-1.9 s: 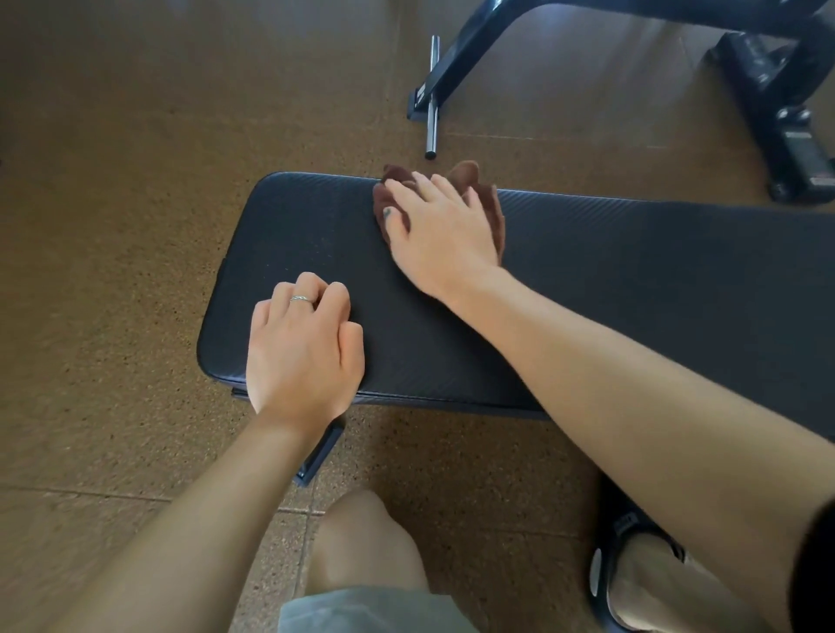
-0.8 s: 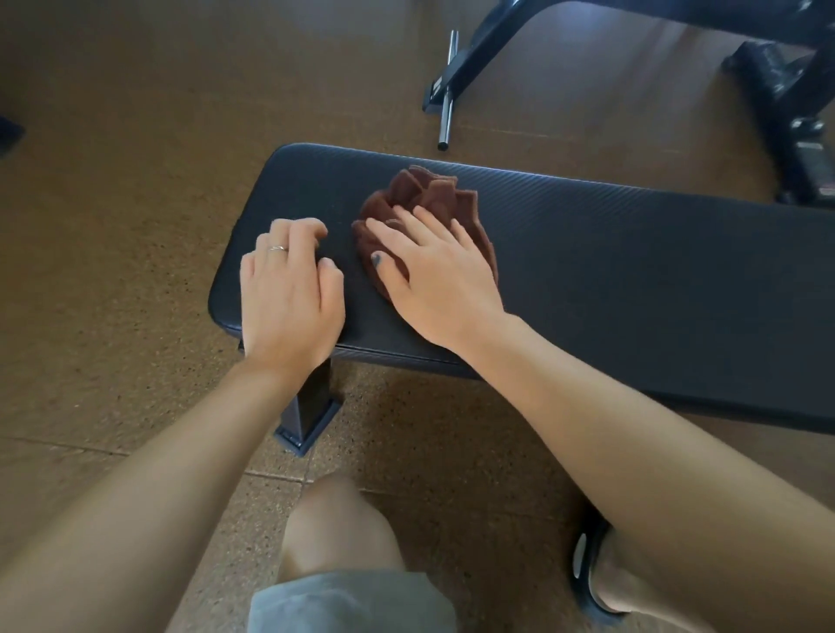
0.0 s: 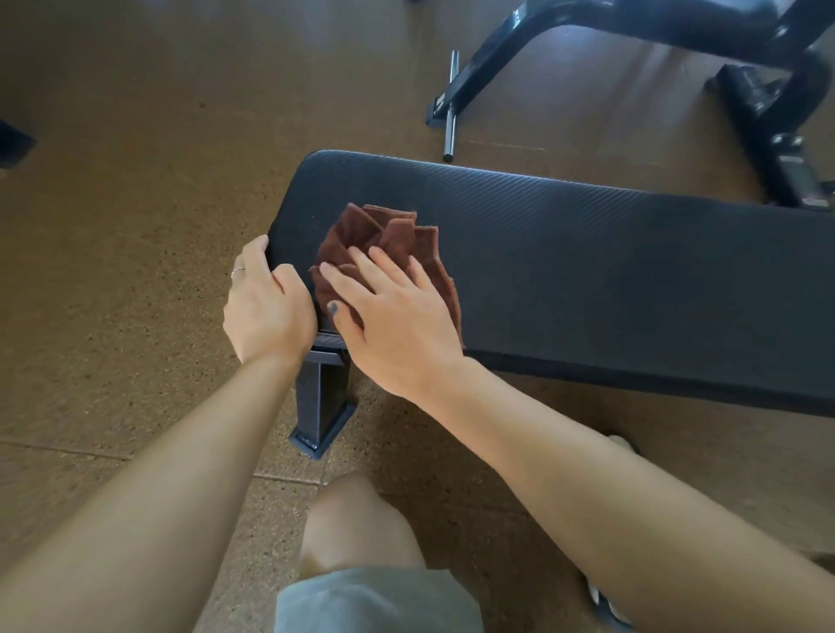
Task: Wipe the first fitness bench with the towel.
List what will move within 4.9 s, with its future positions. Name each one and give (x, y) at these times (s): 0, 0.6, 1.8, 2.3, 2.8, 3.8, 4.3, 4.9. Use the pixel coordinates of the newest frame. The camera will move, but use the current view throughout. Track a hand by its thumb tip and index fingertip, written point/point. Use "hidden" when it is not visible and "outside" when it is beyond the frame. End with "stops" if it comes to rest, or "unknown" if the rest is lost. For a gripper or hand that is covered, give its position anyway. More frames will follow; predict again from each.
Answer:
brown towel: (385, 269) (405, 274) (327, 179) (341, 204) (376, 166) (377, 166) (310, 290) (295, 298)
left hand: (271, 267)/(259, 237) (264, 270)/(257, 241) (265, 279)/(258, 247) (269, 271)/(260, 249) (272, 271)/(261, 250) (269, 269)/(268, 244) (207, 278)/(272, 277) (198, 290)/(265, 285)
right hand: (340, 297)/(332, 264) (378, 312)/(351, 289) (292, 179)/(284, 174) (316, 234)/(299, 219) (345, 131)/(354, 153) (341, 152)/(340, 144) (326, 350)/(284, 337) (319, 347)/(282, 335)

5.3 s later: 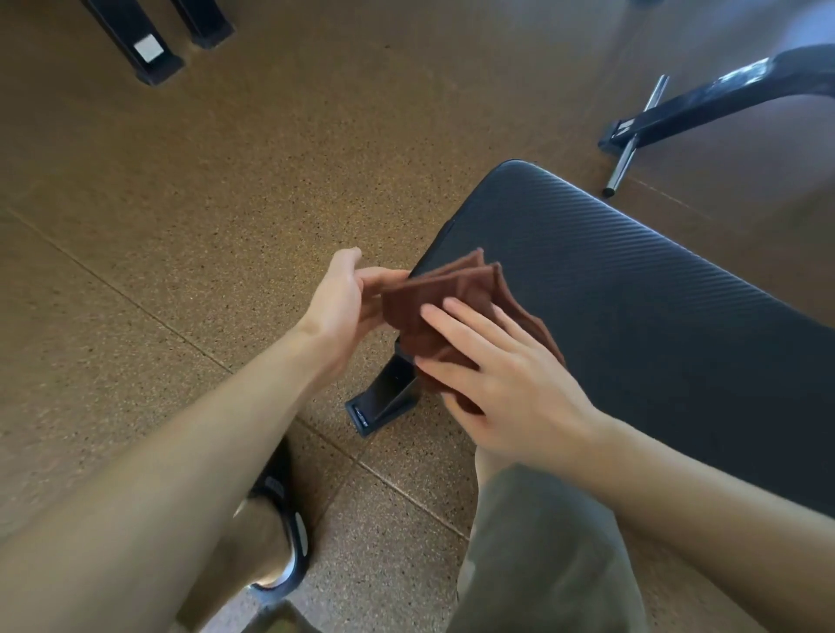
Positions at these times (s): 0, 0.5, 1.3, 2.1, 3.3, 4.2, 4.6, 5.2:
brown towel: (467, 329) (504, 350) (599, 225) (596, 212) (438, 302) (588, 235) (531, 304) hidden
left hand: (354, 255)/(410, 283) (356, 261)/(404, 283) (393, 260)/(405, 282) (392, 262)/(408, 282) (341, 250)/(393, 284) (358, 240)/(394, 292) (508, 111)/(494, 151) unknown
right hand: (449, 383)/(426, 359) (483, 414)/(455, 379) (573, 226)/(577, 203) (591, 171)/(585, 191) (417, 357)/(398, 331) (572, 238)/(568, 218) (545, 252)/(518, 260) unknown

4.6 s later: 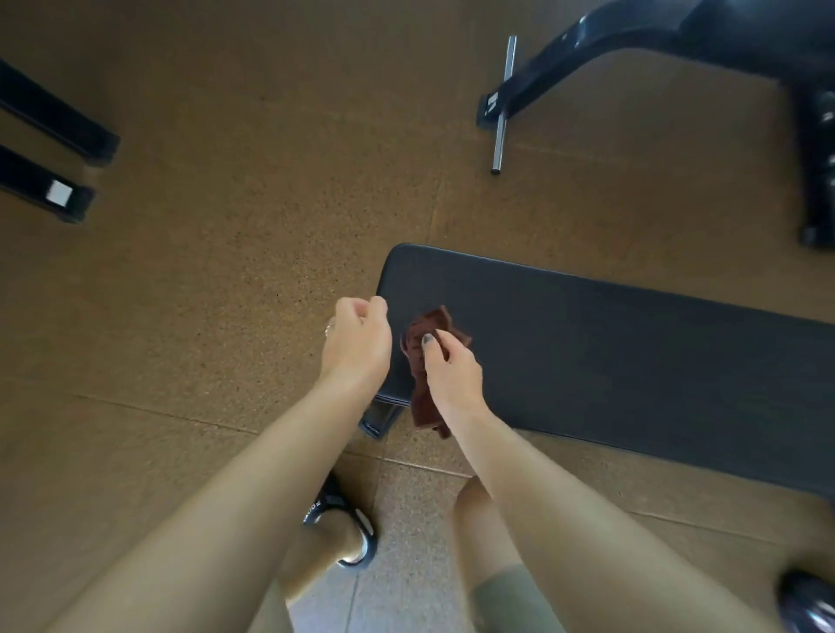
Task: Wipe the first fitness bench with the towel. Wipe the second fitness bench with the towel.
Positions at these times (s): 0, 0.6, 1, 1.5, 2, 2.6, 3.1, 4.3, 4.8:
brown towel: (433, 365) outside hidden hidden outside outside outside outside (797, 3)
left hand: (371, 298)/(374, 310) outside unknown
right hand: (429, 336)/(419, 336) outside unknown

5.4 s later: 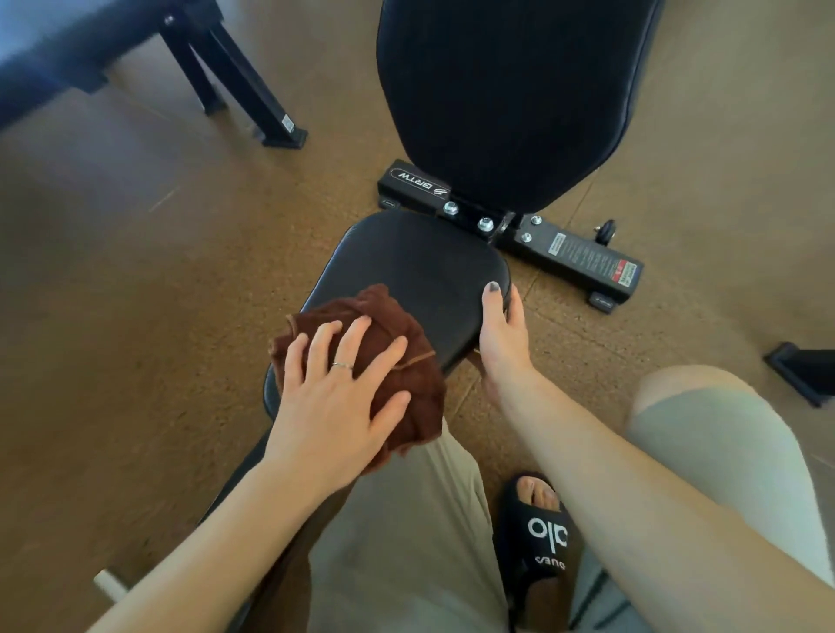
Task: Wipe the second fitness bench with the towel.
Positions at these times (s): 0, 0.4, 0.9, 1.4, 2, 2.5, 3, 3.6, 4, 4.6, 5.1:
brown towel: (361, 372) (401, 292) (400, 338) (412, 312) (422, 234) (320, 347) (331, 334) (306, 386) (345, 281) (337, 318) (351, 387)
left hand: (399, 388)/(394, 348) (443, 297)/(440, 253) (435, 349)/(440, 295) (441, 332)/(451, 293) (439, 212)/(430, 196) (314, 323)/(307, 291) (324, 313)/(312, 278) (301, 369)/(286, 325) (334, 259)/(327, 256) (335, 294)/(322, 258) (395, 425)/(392, 360)
right hand: (487, 280)/(504, 282) (497, 279)/(506, 282) (512, 276)/(503, 284) (511, 275)/(487, 283) (516, 282)/(498, 280) (515, 282)/(499, 279) (518, 283)/(506, 279) (518, 283)/(505, 278) (519, 282)/(506, 279) (518, 282)/(502, 278) (506, 274)/(501, 285)

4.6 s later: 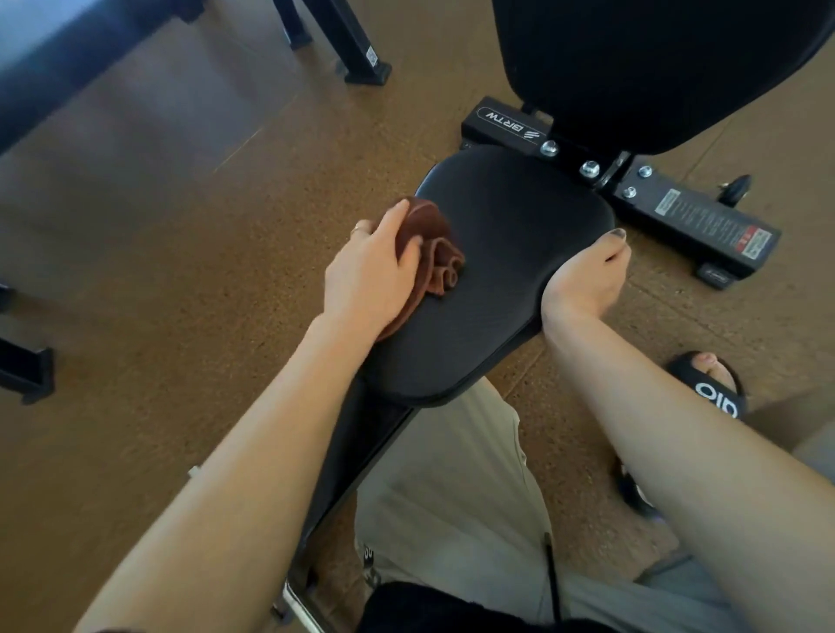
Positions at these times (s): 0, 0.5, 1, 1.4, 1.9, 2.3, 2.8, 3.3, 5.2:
brown towel: (414, 264) (423, 336) (440, 341) (569, 220) (562, 233) (566, 194) (551, 154) outside hidden
left hand: (414, 237)/(402, 197) (465, 382)/(469, 314) (455, 403)/(482, 324) (627, 241)/(626, 182) (604, 275)/(620, 227) (614, 173)/(585, 174) (543, 84)/(531, 97) outside unknown
right hand: (625, 239)/(603, 234) (612, 228)/(598, 242) (639, 246)/(592, 235) (667, 251)/(589, 247) (666, 247)/(592, 237) (665, 208)/(606, 220) outside outside unknown

